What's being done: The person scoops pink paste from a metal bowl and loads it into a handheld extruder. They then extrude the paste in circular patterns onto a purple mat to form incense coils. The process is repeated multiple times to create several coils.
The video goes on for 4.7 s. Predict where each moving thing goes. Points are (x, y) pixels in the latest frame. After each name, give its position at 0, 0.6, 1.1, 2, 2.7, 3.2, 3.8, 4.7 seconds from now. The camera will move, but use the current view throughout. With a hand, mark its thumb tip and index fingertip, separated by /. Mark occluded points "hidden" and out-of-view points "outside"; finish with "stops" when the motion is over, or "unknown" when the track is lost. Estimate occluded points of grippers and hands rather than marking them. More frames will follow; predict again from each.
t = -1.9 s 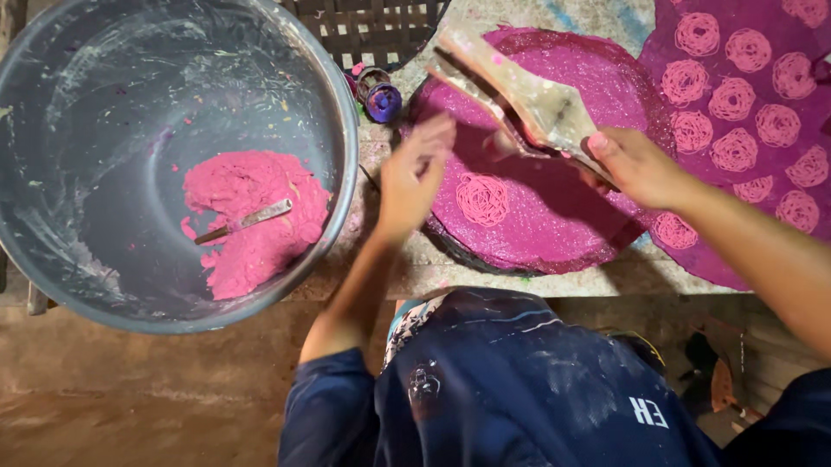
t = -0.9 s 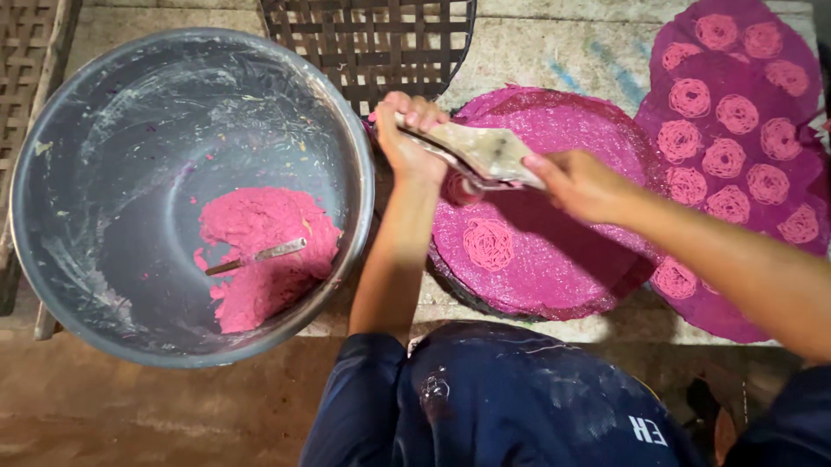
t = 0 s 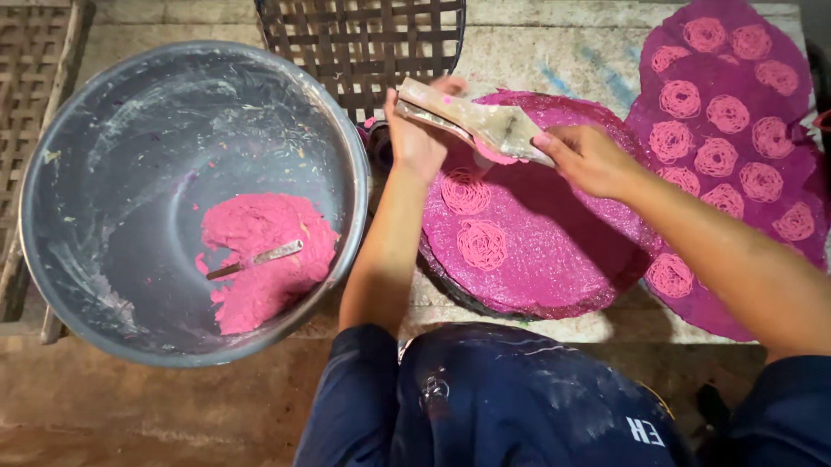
wooden-handled paste extruder: (493, 134) (509, 93) (414, 345) (104, 306) (29, 316) (39, 315) outside (32, 257)
flat metal spatula: (256, 259) (256, 259) (256, 259) (256, 259) hidden hidden (214, 315) outside
left hand: (397, 90)/(441, 87) (419, 170)/(412, 140) (322, 239)/(314, 187) (116, 354)/(140, 337) (65, 331)/(15, 308) (71, 324)/(8, 302) (22, 302)/outside (65, 283)/(5, 253)
right hand: (538, 138)/(546, 158) (556, 117)/(556, 142) (498, 374)/(499, 283) (156, 227)/(111, 229) (196, 245)/(206, 230) (280, 304)/(280, 288) (260, 308)/(242, 298) (143, 300)/(67, 274)

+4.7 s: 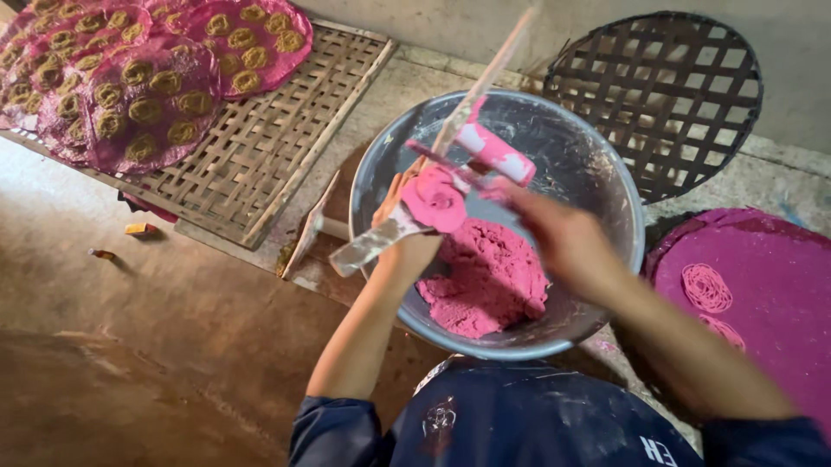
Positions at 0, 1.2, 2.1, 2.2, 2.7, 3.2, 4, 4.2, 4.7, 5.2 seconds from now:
wooden-handled paste extruder: (441, 175) (461, 217) (427, 163) (421, 166) (395, 133) (707, 294) outside outside outside (736, 321)
flat metal spatula: (467, 178) (590, 218) (470, 240) (483, 236) (462, 258) (450, 259) (433, 261) stops
round tray with purple mats: (766, 324) (766, 324) (766, 324) (766, 324) (766, 324) (766, 324) (766, 324) (723, 311) (718, 321) (761, 300)
left hand: (444, 201)/(431, 167) (454, 237)/(460, 211) (423, 205)/(406, 154) (427, 199)/(409, 160) (402, 178)/(400, 153) (645, 340)/(652, 304) (796, 383)/(820, 351) (684, 219)/(659, 192) (614, 292)/(596, 271) (652, 176)/(727, 185)
right hand: (524, 225)/(504, 184) (506, 243)/(498, 232) (491, 252)/(480, 224) (506, 252)/(495, 227) (502, 275)/(481, 248) outside/(826, 204) outside outside outside (818, 369)/(738, 369)

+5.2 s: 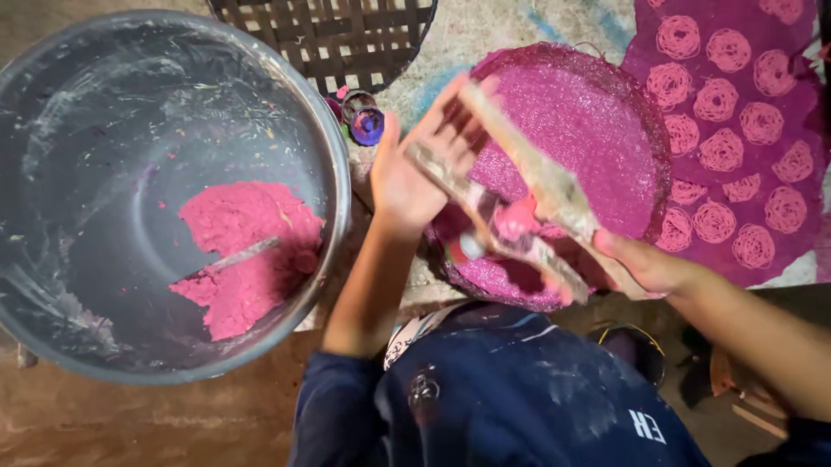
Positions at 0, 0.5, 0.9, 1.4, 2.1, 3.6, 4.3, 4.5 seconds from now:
wooden-handled paste extruder: (532, 208) (526, 150) (521, 134) (517, 129) (525, 137) (518, 154) (495, 144) (513, 138)
left hand: (381, 105)/(464, 85) (408, 61)/(432, 56) (409, 46)/(435, 45) (402, 39)/(432, 41) (442, 93)/(481, 113) (398, 70)/(431, 84) (374, 71)/(403, 85) (396, 68)/(424, 77)
right hand: (598, 238)/(546, 248) (586, 180)/(570, 224) (582, 162)/(574, 201) (568, 159)/(569, 198) (577, 167)/(562, 187) (575, 163)/(575, 214) (540, 160)/(549, 199) (561, 150)/(574, 182)

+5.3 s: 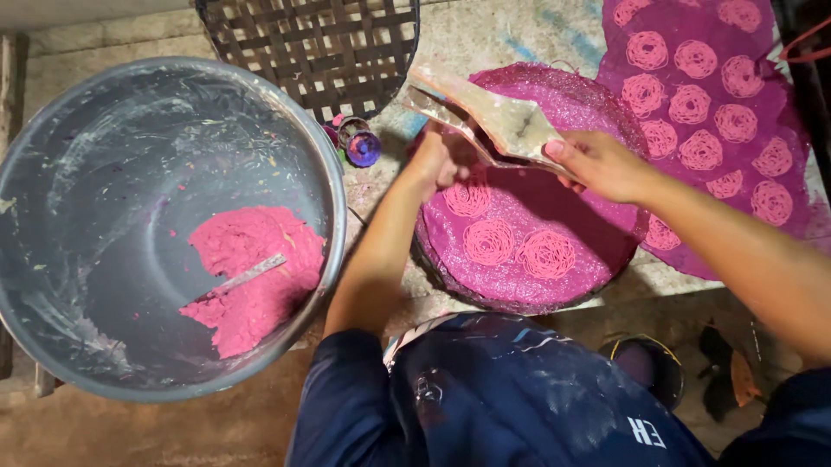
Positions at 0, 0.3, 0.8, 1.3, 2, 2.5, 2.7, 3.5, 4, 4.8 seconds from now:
wooden-handled paste extruder: (500, 130) (525, 105) (513, 109) (502, 93) (521, 99) (525, 87) (544, 64) (413, 423) (192, 340) (37, 375)
flat metal spatula: (241, 278) (241, 278) (241, 278) (241, 278) (241, 278) (241, 278) (241, 278) (241, 278) (262, 263) (297, 236)
left hand: (440, 118)/(450, 109) (433, 170)/(436, 138) (410, 33)/(440, 57) (397, 20)/(431, 44) (422, 42)/(448, 58) (463, 78)/(486, 99) (459, 94)/(463, 84) (243, 362)/(224, 308) (168, 387)/(211, 351) (84, 376)/(14, 365)
right hand: (550, 145)/(562, 173) (567, 130)/(572, 163) (558, 119)/(566, 153) (549, 104)/(548, 126) (567, 105)/(578, 138) (572, 102)/(578, 125) (583, 94)/(585, 118) (514, 408)/(522, 353) (229, 246)/(214, 256) (251, 281)/(263, 274)

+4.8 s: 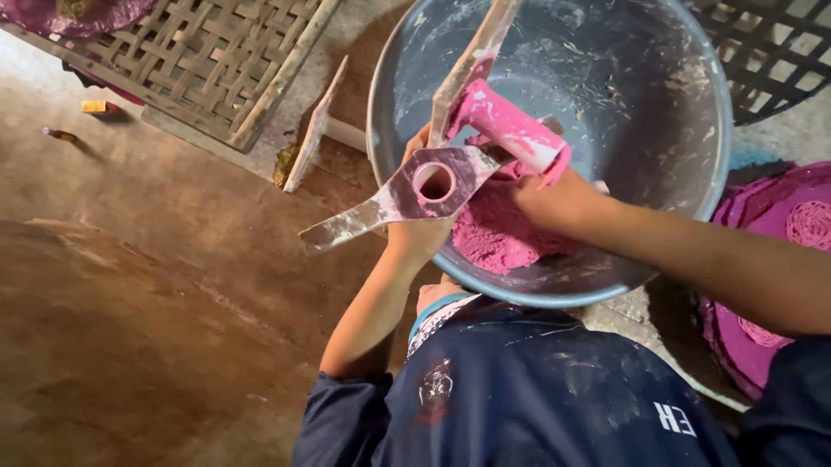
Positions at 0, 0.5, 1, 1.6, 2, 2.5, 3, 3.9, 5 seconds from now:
wooden-handled paste extruder: (452, 153) (452, 154) (470, 145) (451, 112) (446, 110) (474, 117) (499, 126) (506, 110) (448, 93)
flat metal spatula: (597, 188) (596, 183) (595, 176) (593, 165) (591, 157) (590, 149) (736, 126) (689, 143) (554, 161)
left hand: (474, 177)/(450, 134) (475, 174)/(459, 146) (470, 167)/(456, 111) (455, 127)/(436, 86) (449, 128)/(427, 78) (474, 146)/(470, 100) (500, 157)/(493, 141) (519, 146)/(516, 82) (439, 162)/(448, 139)
right hand: (528, 200)/(533, 201) (530, 278)/(506, 263) (671, 200)/(630, 175) (534, 183)/(503, 171) (520, 257)/(512, 241) (638, 160)/(602, 149) (610, 161)/(594, 152) (578, 156)/(570, 135) (586, 184)/(570, 161)

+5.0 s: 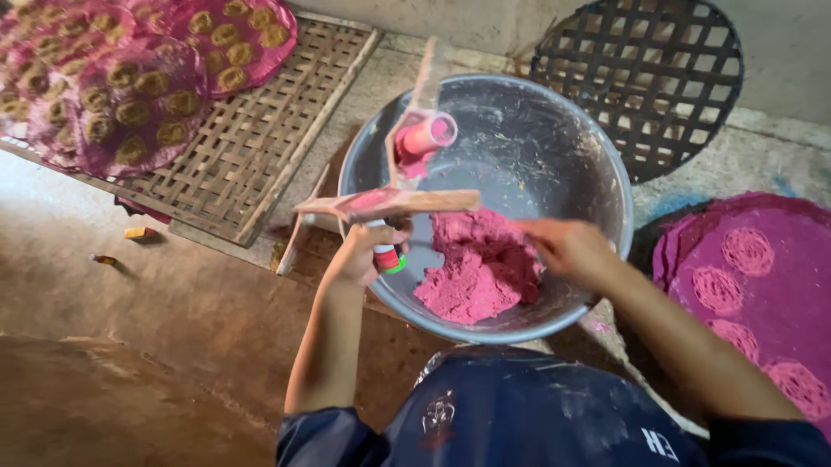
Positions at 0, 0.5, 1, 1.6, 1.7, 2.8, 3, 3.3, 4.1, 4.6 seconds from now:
wooden-handled paste extruder: (400, 182) (608, 277) (772, 369) outside outside outside outside outside (717, 245) (706, 226)
flat metal spatula: (506, 227) (491, 242) (477, 257) stops
round tray with purple mats: (763, 311) (763, 311) (763, 311) (717, 303) (697, 297) (705, 320) (687, 315) (705, 295) (738, 280) (738, 280)
left hand: (399, 236)/(406, 217) (542, 333)/(564, 283) (801, 423)/(806, 381) (767, 189)/(752, 162) (713, 188)/(706, 186) (593, 317)/(599, 298) (577, 342)/(601, 344) (608, 343)/(614, 311) (648, 153)/(672, 164) (635, 145)/(658, 156)
right hand: (528, 243)/(511, 225) (715, 236)/(652, 174) outside outside outside (791, 395)/(785, 363) (799, 401)/(797, 361) (798, 395)/(788, 369) (771, 289)/(740, 337) (750, 269)/(738, 309)

